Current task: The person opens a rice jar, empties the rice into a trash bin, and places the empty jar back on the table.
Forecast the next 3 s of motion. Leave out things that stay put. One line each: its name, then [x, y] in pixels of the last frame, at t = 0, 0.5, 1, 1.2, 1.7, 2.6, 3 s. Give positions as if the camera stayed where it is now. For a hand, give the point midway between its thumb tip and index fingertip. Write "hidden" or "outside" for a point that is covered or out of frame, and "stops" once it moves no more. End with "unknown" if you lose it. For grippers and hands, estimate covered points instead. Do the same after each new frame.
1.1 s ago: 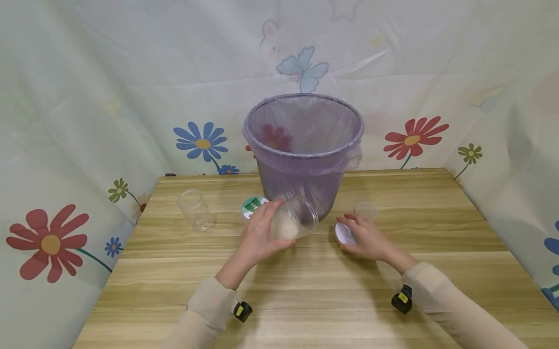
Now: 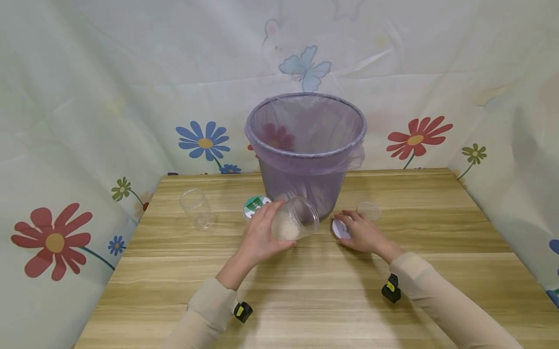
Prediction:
clear plastic jar with rice: [295, 220] [294, 221] [288, 215] [283, 214] [274, 210] [240, 192] [229, 179]
left hand: [294, 221] [293, 221] [287, 217] [283, 215] [272, 211] [240, 193] [230, 181]
right hand: [340, 226] [340, 226] [345, 214] [349, 209] [359, 195] [371, 162] [372, 148]

